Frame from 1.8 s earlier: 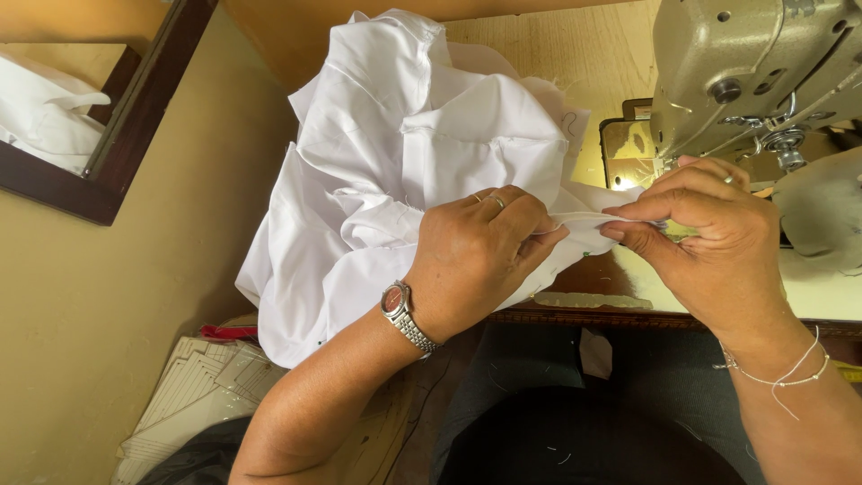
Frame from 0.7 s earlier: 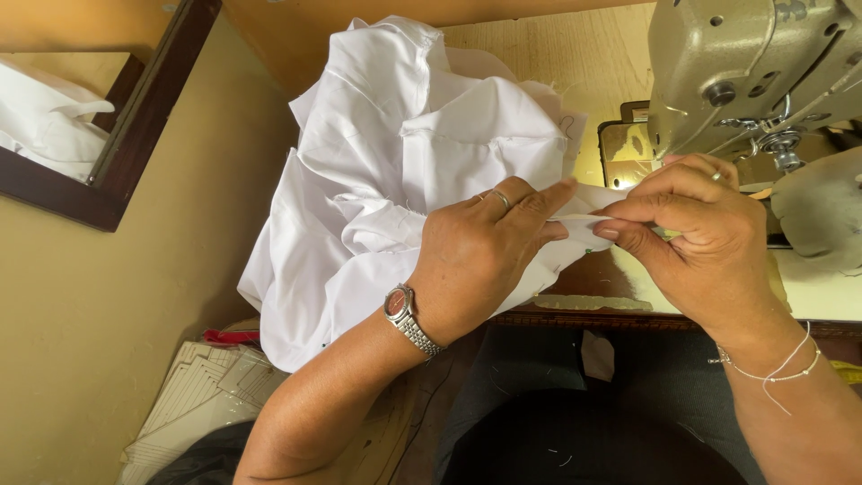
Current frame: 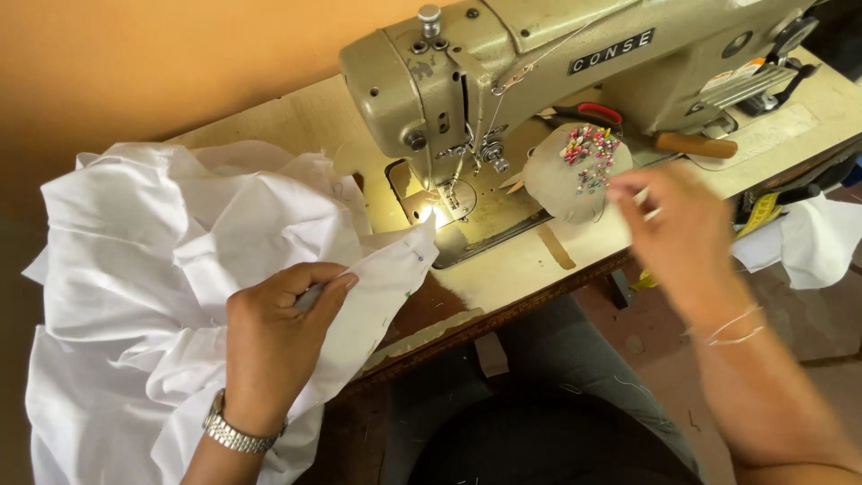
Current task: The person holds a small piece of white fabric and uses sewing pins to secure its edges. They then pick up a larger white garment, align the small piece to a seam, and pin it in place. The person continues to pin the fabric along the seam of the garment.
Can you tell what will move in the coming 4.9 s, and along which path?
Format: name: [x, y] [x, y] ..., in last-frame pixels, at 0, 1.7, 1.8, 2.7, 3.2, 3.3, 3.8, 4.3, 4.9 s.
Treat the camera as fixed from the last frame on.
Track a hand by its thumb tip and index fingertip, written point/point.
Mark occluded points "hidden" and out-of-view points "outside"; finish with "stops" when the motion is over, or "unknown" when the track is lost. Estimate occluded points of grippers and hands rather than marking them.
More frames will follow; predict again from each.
large white garment: [202, 290] [198, 325] [200, 328] [199, 321] [197, 319] [195, 322] [198, 320] [198, 324] [183, 319]
red-headed sewing pin: hidden hidden hidden [370, 274] [372, 284] [372, 286] [373, 295] [363, 288] [386, 299]
left hand: [346, 281]/[347, 281] [349, 272]/[351, 266] [350, 271]/[350, 266] [351, 266]/[351, 264] [349, 278]/[359, 276] [351, 274]/[356, 273] [352, 276]/[361, 260] [337, 273]/[352, 258] [353, 322]/[334, 287]

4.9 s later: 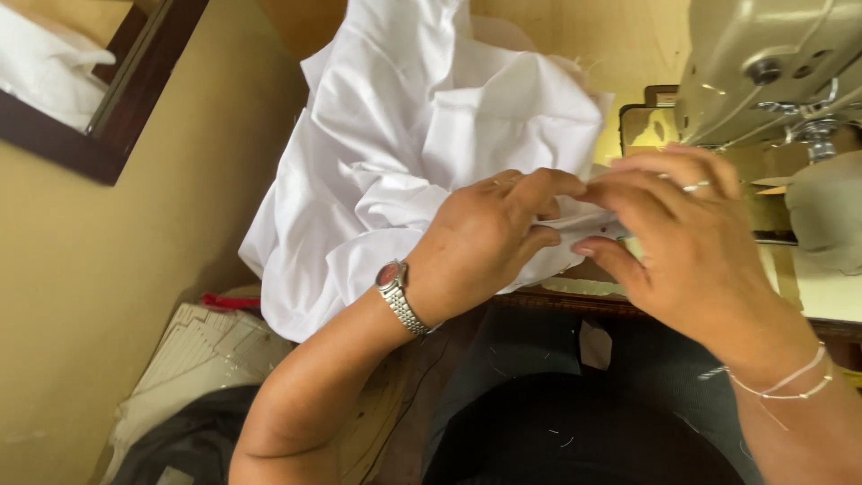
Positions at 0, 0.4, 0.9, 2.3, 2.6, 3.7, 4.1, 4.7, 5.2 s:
large white garment: [418, 155] [413, 162] [417, 164] [427, 156] [427, 157] [467, 142] [471, 148] [435, 163] [428, 165]
red-headed sewing pin: [601, 229] hidden hidden hidden hidden [631, 230] [641, 226] [634, 231] hidden
sewing pin: hidden hidden hidden hidden hidden outside outside [774, 219] [597, 222]
left hand: [555, 234]/[567, 192] [518, 234]/[501, 209] [520, 226]/[493, 242] [551, 236]/[560, 228] [560, 233]/[564, 231] [551, 215]/[557, 208] [561, 206]/[562, 201] [580, 198]/[583, 186] [545, 222]/[545, 218]
right hand: [582, 246]/[591, 196] [556, 234]/[572, 218] [569, 198]/[559, 228] [585, 202]/[584, 211] [593, 199]/[592, 225] outside outside outside/[822, 280] [619, 230]/[637, 227]

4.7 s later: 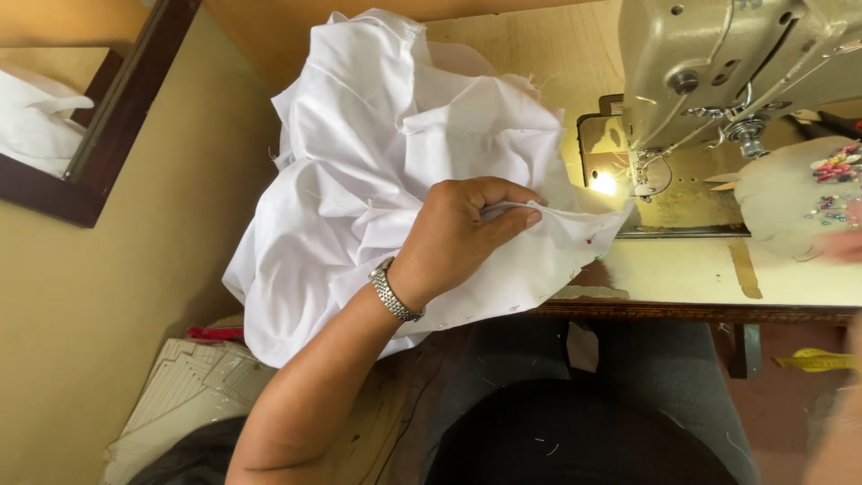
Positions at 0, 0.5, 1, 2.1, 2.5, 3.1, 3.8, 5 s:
large white garment: [397, 189] [391, 192] [394, 192] [394, 193] [394, 193] [396, 192] [405, 206] [402, 205]
sewing pin: [720, 218] [554, 234] [534, 240] [535, 247] [529, 243] [536, 239] hidden hidden
left hand: [536, 212]/[539, 200] [506, 237]/[508, 233] [511, 236]/[509, 233] [516, 241]/[518, 227] [513, 237]/[516, 226] [514, 230]/[522, 225] [449, 288]/[450, 236] [282, 253]/[311, 240]
right hand: [809, 271]/[772, 273] [574, 240]/[591, 236] [542, 253]/[561, 246] [544, 247]/[549, 250] [544, 243]/[538, 240] [550, 236]/[544, 235] [576, 245]/[577, 229] [577, 264]/[580, 252]

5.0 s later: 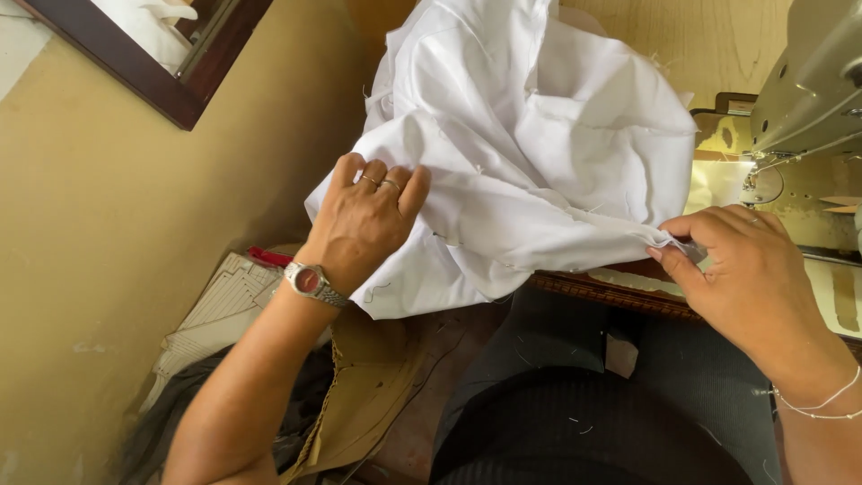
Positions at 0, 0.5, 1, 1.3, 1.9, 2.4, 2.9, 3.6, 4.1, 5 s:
left hand: [379, 182]/[413, 174] [524, 229]/[544, 240] [549, 243]/[536, 239] [529, 234]/[540, 229] [534, 226]/[537, 226] [557, 236]/[532, 228] [547, 213]/[522, 231] [509, 206]/[525, 235] [540, 215]/[577, 190] [565, 207]/[558, 212]
right hand: [660, 254]/[666, 243] [659, 258]/[661, 239] [655, 264]/[660, 237] [643, 273]/[654, 239] [638, 250]/[633, 234] [637, 251]/[630, 235] [653, 248]/[632, 240] [626, 247]/[624, 234] [625, 244]/[626, 239] [608, 186]/[618, 180]

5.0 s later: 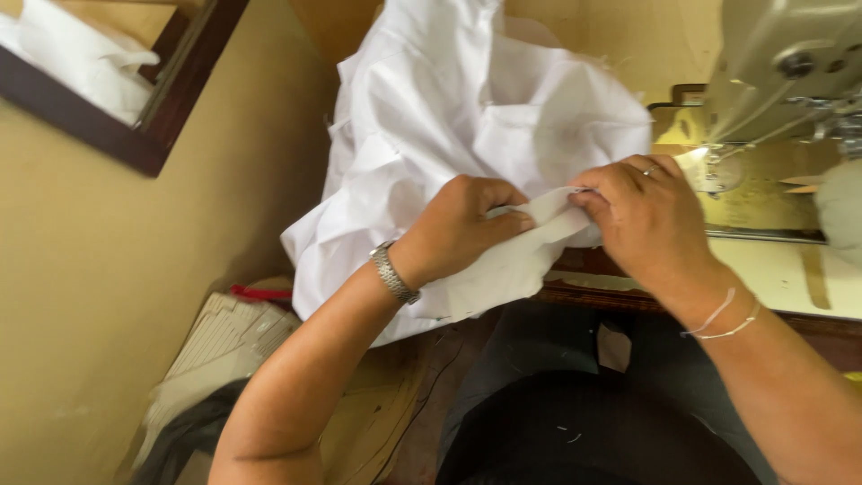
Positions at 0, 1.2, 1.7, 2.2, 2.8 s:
large white garment: [465, 162] [486, 159] [470, 165] stops
sewing pin: hidden outside [759, 231] [559, 247] [557, 251]
left hand: [532, 219]/[528, 224] [532, 235]/[538, 233] [549, 226]/[549, 217] [537, 231]/[541, 222] [532, 227]/[545, 224]
right hand: [575, 192]/[584, 186] outside [687, 249]/[699, 229] [584, 248]/[591, 243] [565, 248]/[576, 253]

